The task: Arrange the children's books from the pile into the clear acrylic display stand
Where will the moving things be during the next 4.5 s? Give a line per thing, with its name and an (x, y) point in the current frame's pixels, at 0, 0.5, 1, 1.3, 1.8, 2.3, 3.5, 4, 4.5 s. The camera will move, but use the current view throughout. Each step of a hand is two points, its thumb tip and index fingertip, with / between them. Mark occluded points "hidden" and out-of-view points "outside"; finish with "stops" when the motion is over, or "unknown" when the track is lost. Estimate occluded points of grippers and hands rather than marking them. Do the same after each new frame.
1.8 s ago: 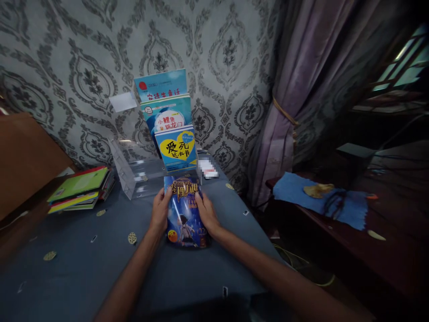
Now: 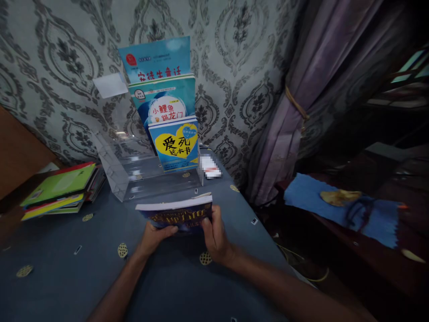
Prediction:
dark blue book with gold title: (178, 218) (177, 217) (178, 210) (177, 196) (166, 171) (172, 156) (179, 165) stops
left hand: (176, 227)/(174, 217) (175, 225)/(173, 217) (163, 222)/(165, 216) (164, 205)/(165, 195) (156, 180)/(153, 176) (156, 167)/(157, 161) (167, 175)/(167, 166) (165, 177)/(163, 173) (166, 175)/(162, 175)
right hand: (203, 217)/(198, 213) (202, 214)/(197, 210) (202, 205)/(197, 207) (199, 194)/(194, 196) (193, 170)/(186, 165) (194, 156)/(190, 155) (195, 160)/(192, 161) (195, 164)/(191, 162) (197, 164)/(196, 154)

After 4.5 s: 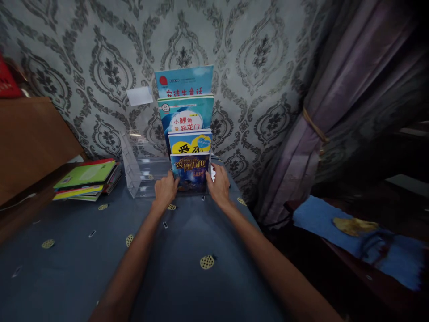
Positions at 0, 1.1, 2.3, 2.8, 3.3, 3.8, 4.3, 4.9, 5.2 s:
left hand: (177, 179)/(173, 178) (179, 178)/(175, 177) (177, 177)/(172, 163) stops

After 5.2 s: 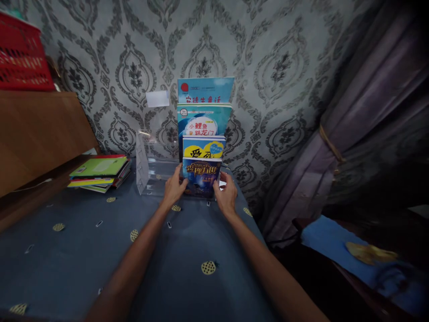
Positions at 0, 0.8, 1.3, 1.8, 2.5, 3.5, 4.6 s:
green book with girl on cover: (99, 167) (99, 167) (99, 167) (99, 167) (97, 169) (95, 182) (110, 210)
left hand: (186, 179)/(182, 164) (187, 180)/(179, 165) (185, 183)/(175, 167) (182, 187)/(176, 170) (118, 174)/(111, 168) (100, 200)/(105, 188) (91, 210)/(90, 203)
right hand: (215, 181)/(218, 172) (214, 180)/(219, 172) (212, 182)/(221, 172) (214, 189)/(224, 178) (223, 212)/(226, 204) (221, 214)/(220, 209) (221, 214)/(219, 210)

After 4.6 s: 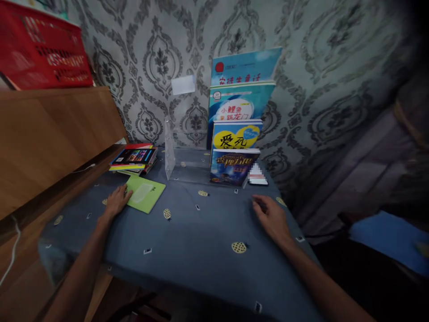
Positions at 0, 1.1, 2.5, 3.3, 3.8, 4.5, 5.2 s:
green book with girl on cover: (143, 193) (191, 218) (242, 256) (246, 291) (252, 234) (248, 220) (243, 229)
left hand: (130, 191)/(127, 186) (177, 217)/(173, 203) (208, 301)/(226, 246) (214, 281)/(231, 256) (228, 219)/(228, 207) (225, 206)/(222, 195) (221, 213)/(220, 201)
right hand: (254, 202)/(250, 198) (253, 203)/(247, 199) (238, 218)/(229, 213) (277, 295)/(261, 255) (275, 264)/(263, 262) (271, 246)/(269, 254) (264, 244)/(263, 244)

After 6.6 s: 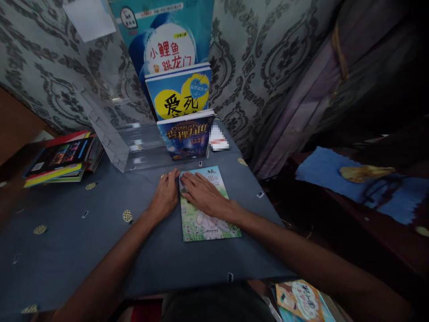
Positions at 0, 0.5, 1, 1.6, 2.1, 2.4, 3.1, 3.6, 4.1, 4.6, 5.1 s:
green book with girl on cover: (208, 203) (208, 203) (208, 203) (208, 203) (208, 203) (208, 203) (204, 195) stops
left hand: (175, 185)/(181, 171) (174, 185)/(182, 175) (184, 181)/(189, 175) (210, 188)/(222, 183) (218, 213)/(237, 211) (224, 236)/(244, 235) (216, 230)/(243, 230) (178, 177)/(185, 170) (175, 178)/(183, 171) (179, 178)/(184, 171) (180, 179)/(183, 171)
right hand: (182, 193)/(178, 180) (211, 180)/(204, 172) (221, 165)/(214, 159) (220, 166)/(212, 161) (219, 167)/(212, 163) (220, 167)/(212, 163) (220, 168)/(212, 164) (213, 177)/(206, 171) (190, 210)/(171, 207) (188, 250)/(171, 239) (209, 238)/(196, 215)

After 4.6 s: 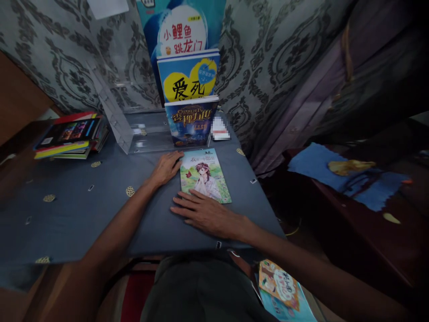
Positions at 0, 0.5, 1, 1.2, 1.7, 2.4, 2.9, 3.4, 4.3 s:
green book with girl on cover: (204, 176) (204, 177) (203, 176) (195, 179) (176, 185) stops
left hand: (181, 161)/(185, 156) (182, 163)/(184, 156) (182, 163)/(184, 157) (180, 162)/(182, 158) (196, 177)/(189, 164) (199, 181)/(197, 171) (199, 180)/(197, 174) (198, 178)/(195, 180) (197, 182)/(193, 182)
right hand: (185, 222)/(170, 211) (204, 213)/(194, 192) (209, 182)/(204, 169) (201, 191)/(198, 178) (207, 161)/(200, 158) (213, 154)/(206, 152) (215, 158)/(207, 156) (215, 157)/(207, 155) (210, 163)/(205, 164)

